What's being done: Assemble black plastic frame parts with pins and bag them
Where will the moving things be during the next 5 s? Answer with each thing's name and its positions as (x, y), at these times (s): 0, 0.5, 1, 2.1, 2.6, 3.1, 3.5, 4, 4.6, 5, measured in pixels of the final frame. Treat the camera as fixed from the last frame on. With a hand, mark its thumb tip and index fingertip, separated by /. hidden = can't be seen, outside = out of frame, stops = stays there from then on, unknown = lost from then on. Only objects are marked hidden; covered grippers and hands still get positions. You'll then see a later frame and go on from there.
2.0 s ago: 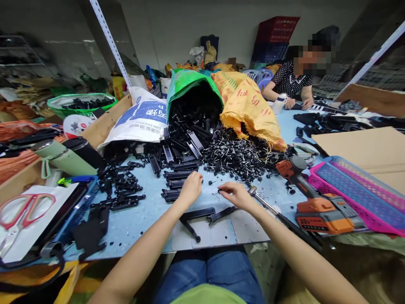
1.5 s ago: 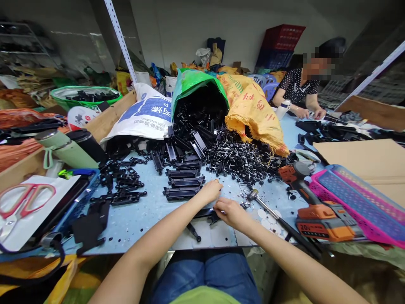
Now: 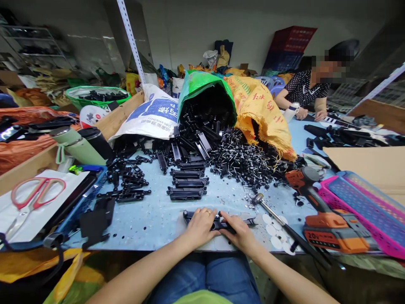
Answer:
orange and gray cordless drill: (320, 205) (320, 205) (320, 205) (320, 205) (268, 183) (225, 164) (196, 151) (188, 159) (189, 173) (178, 181)
black plastic channel bar: (202, 218) (203, 218) (202, 216) (185, 218) stops
black plastic forked arm: (234, 224) (228, 224) (226, 221) hidden hidden hidden hidden hidden hidden hidden
batch of assembled black frame parts: (189, 184) (189, 184) (189, 184) (186, 187) (185, 197) stops
left hand: (221, 235)/(219, 210) (210, 229)/(211, 212) (209, 224)/(205, 214) (203, 168)/(192, 163) (205, 184)/(193, 171) (206, 187)/(195, 172) (204, 187)/(195, 173) (204, 187)/(195, 173) (202, 207)/(193, 188) (202, 208)/(193, 189)
right hand: (224, 228)/(222, 212) (226, 231)/(220, 215) (223, 228)/(234, 223) unknown

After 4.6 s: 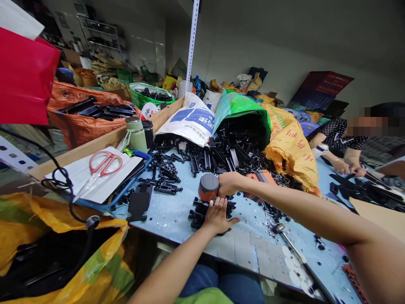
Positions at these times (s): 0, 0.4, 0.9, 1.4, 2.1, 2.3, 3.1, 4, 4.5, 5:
orange and gray cordless drill: (235, 186) (227, 191) (234, 202) (266, 179) (270, 191) (271, 195) (267, 214) (360, 256) (355, 249) (355, 249)
batch of assembled black frame parts: (209, 215) (209, 215) (209, 215) (209, 215) (209, 215) (209, 215) (209, 215) (209, 215) (214, 205) (213, 207)
left hand: (239, 219)/(227, 199) (239, 221)/(228, 200) (237, 218)/(227, 204) (226, 195)/(224, 184) (228, 196)/(225, 185) (234, 215)/(229, 197) (228, 237)/(225, 209) (224, 225)/(220, 209) (211, 221)/(208, 218) (215, 218)/(216, 222)
right hand: (221, 194)/(222, 192) (215, 203)/(215, 198) (222, 216)/(221, 212) (253, 184)/(253, 183) unknown

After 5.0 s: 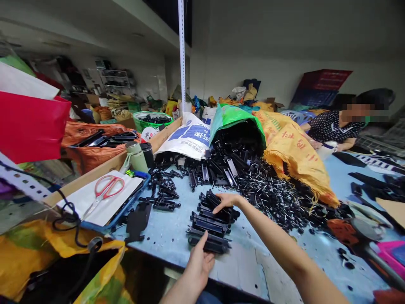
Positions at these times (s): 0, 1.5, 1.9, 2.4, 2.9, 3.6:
batch of assembled black frame parts: (212, 222) (33, 300) hidden hidden hidden hidden
black plastic channel bar: hidden hidden (197, 170) (223, 200) (241, 217) (243, 240)
black plastic ball-end link: hidden (158, 207) (168, 204) (199, 206) (219, 216) (228, 228)
left hand: (207, 233)/(210, 237) (70, 270)/(31, 277) (160, 204)/(168, 196) (197, 209)/(200, 204) (224, 218)/(220, 222) (232, 230)/(232, 228)
right hand: (217, 211)/(214, 200) (171, 216)/(168, 212) (190, 177)/(195, 171) (222, 197)/(219, 197) (239, 209)/(237, 209) (243, 226)/(237, 216)

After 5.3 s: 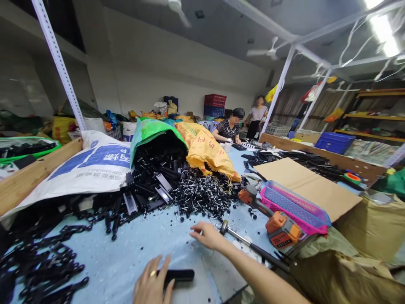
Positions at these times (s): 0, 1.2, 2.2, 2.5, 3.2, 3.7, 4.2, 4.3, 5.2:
black plastic channel bar: (175, 275) hidden (159, 284) (155, 288) (174, 264) stops
black plastic ball-end link: hidden (168, 267) (168, 267) (168, 267) (168, 267) (168, 267) (152, 279) (151, 280) (154, 283)
black plastic forked arm: hidden (193, 234) (197, 279) (190, 282) (204, 263) (204, 263) (204, 263) (204, 263) (201, 265)
small black-headed pin: hidden hidden hidden hidden (178, 214) (151, 251) (154, 265) (152, 267) hidden
small black-headed pin: hidden hidden hidden hidden hidden (197, 227) (191, 241) (190, 251) hidden
left hand: (170, 282)/(176, 262) (181, 247)/(181, 237) (180, 284)/(180, 264) (185, 300)/(177, 266) (183, 221)/(180, 220) (154, 248)/(154, 248) (151, 267)/(154, 268) (153, 265)/(156, 266) (172, 283)/(174, 259)
right hand: (190, 235)/(188, 231) (200, 222)/(203, 211) (195, 288)/(200, 277) (190, 288)/(195, 277) (196, 244)/(199, 239) (198, 227)/(197, 225) (194, 242)/(191, 240) (193, 250)/(190, 248) (195, 270)/(188, 258)

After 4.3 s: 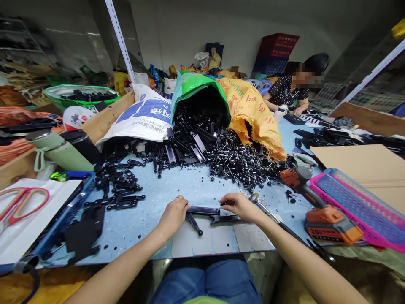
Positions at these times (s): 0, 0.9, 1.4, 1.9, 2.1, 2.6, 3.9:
black plastic channel bar: (204, 210) (204, 212) (206, 244) (178, 184) (177, 178) stops
black plastic forked arm: (230, 220) (227, 220) (234, 248) hidden hidden hidden hidden
black plastic channel bar: hidden hidden hidden (190, 157) (190, 158) (204, 211) (204, 209)
black plastic ball-end link: hidden hidden hidden (157, 162) (154, 161) (174, 191) (187, 209)
left hand: (188, 205)/(190, 206) (202, 222)/(205, 207) (199, 231)/(205, 244) (194, 188)/(187, 177) (171, 166)/(166, 164) (174, 189)/(172, 191) (189, 209)/(189, 196)
right hand: (223, 206)/(220, 204) (222, 221)/(217, 210) (232, 231)/(226, 242) (195, 160)/(200, 155) (198, 158)/(201, 155) (209, 219)/(204, 204) (207, 197)/(202, 189)

